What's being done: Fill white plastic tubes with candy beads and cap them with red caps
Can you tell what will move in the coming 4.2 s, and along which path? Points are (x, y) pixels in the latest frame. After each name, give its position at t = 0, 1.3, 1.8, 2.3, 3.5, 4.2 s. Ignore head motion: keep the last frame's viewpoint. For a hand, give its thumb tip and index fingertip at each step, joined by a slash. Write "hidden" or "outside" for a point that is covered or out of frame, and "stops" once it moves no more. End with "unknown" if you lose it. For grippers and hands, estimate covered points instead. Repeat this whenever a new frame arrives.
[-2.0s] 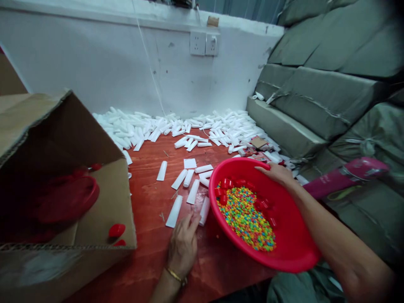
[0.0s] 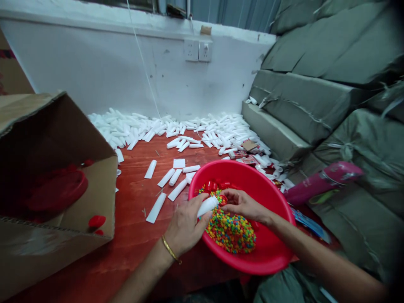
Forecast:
white plastic tube: (207, 206) hidden outside hidden hidden hidden
white plastic tube: (156, 207) (156, 207) (156, 207) (156, 207) (209, 209) (214, 208)
red plastic cap: (223, 200) hidden outside hidden hidden hidden
red plastic cap: hidden hidden hidden (205, 200) (223, 200) (227, 199)

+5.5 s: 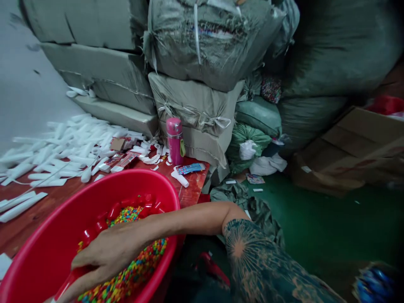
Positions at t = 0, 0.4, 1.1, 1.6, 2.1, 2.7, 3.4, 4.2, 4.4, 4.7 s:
red plastic cap: hidden hidden hidden hidden (127, 226) (129, 226) (102, 267) (106, 252) (108, 259) (110, 267)
right hand: outside/(86, 283) (51, 278)/(100, 275) (143, 215)/(143, 218) unknown

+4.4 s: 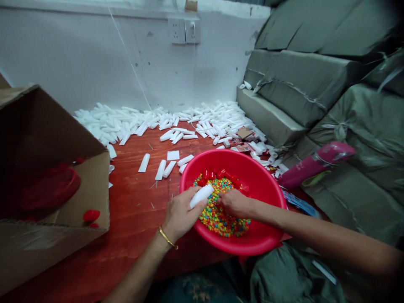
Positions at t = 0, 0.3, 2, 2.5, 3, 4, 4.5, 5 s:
white plastic tube: (201, 196) (201, 196) (201, 210) hidden hidden hidden hidden hidden
white plastic tube: (160, 169) (160, 169) (160, 169) (160, 169) (160, 169) (199, 194) (208, 196) (209, 198)
red plastic cap: hidden hidden hidden (245, 200) (237, 199) (223, 186) (226, 193) (226, 190)
left hand: (205, 200)/(205, 191) (205, 200)/(205, 191) (209, 213)/(205, 199) unknown
right hand: (225, 205)/(223, 207) (218, 218)/(212, 212) (214, 188)/(223, 211) (252, 209)/(253, 206) (239, 205)/(239, 200) (222, 192)/(218, 187) (221, 202)/(221, 193) (223, 197)/(220, 187)

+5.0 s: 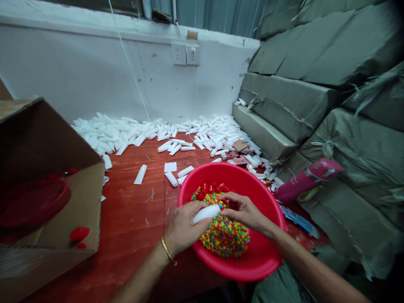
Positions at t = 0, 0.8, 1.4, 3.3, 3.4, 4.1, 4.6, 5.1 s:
white plastic tube: (171, 178) (171, 178) (171, 178) (171, 178) (171, 178) (169, 182) (211, 211) (213, 215)
red plastic cap: hidden hidden hidden (215, 220) (216, 216) (227, 204) (229, 206) (226, 210)
right hand: (221, 213)/(218, 202) (217, 217)/(216, 209) (219, 215)/(215, 207) (213, 229)/(211, 226) (213, 226)/(211, 221) (225, 213)/(224, 204) (228, 212)/(225, 203) (229, 217)/(222, 204)

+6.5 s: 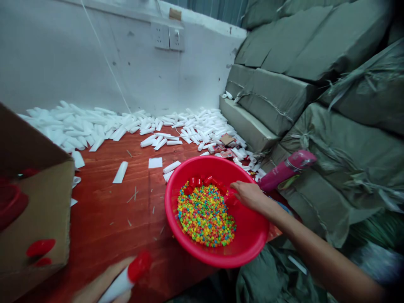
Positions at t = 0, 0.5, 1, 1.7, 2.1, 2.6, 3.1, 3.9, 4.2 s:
white plastic tube: (120, 172) (120, 172) (120, 172) (125, 172) (144, 195) (189, 208) (193, 209) (198, 212) (196, 210)
red plastic cap: hidden hidden (205, 211) (200, 208) (203, 205) (207, 200) (205, 203) (209, 211) (208, 206)
right hand: (234, 193)/(231, 191) (222, 206)/(217, 198) (206, 212)/(204, 207) (204, 205)/(202, 206) (195, 211)/(193, 210) (205, 207)/(203, 198) (208, 207)/(202, 197) (205, 197)/(212, 218) (208, 190)/(208, 216)

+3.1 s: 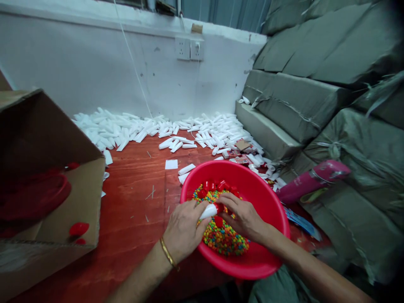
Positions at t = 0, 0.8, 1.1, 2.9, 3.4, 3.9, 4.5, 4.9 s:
white plastic tube: (186, 169) (186, 169) (186, 169) (186, 169) (189, 168) (169, 168) (204, 197) (204, 197)
red plastic cap: (220, 208) (224, 217) (222, 211) hidden hidden hidden hidden hidden
red plastic cap: hidden hidden hidden hidden (218, 216) (227, 207) stops
right hand: (223, 212)/(217, 201) (219, 202)/(227, 224) (223, 195)/(222, 221) (224, 216)/(220, 212) (217, 225)/(213, 217) (222, 215)/(222, 207) (224, 215)/(219, 202) (224, 213)/(218, 202)

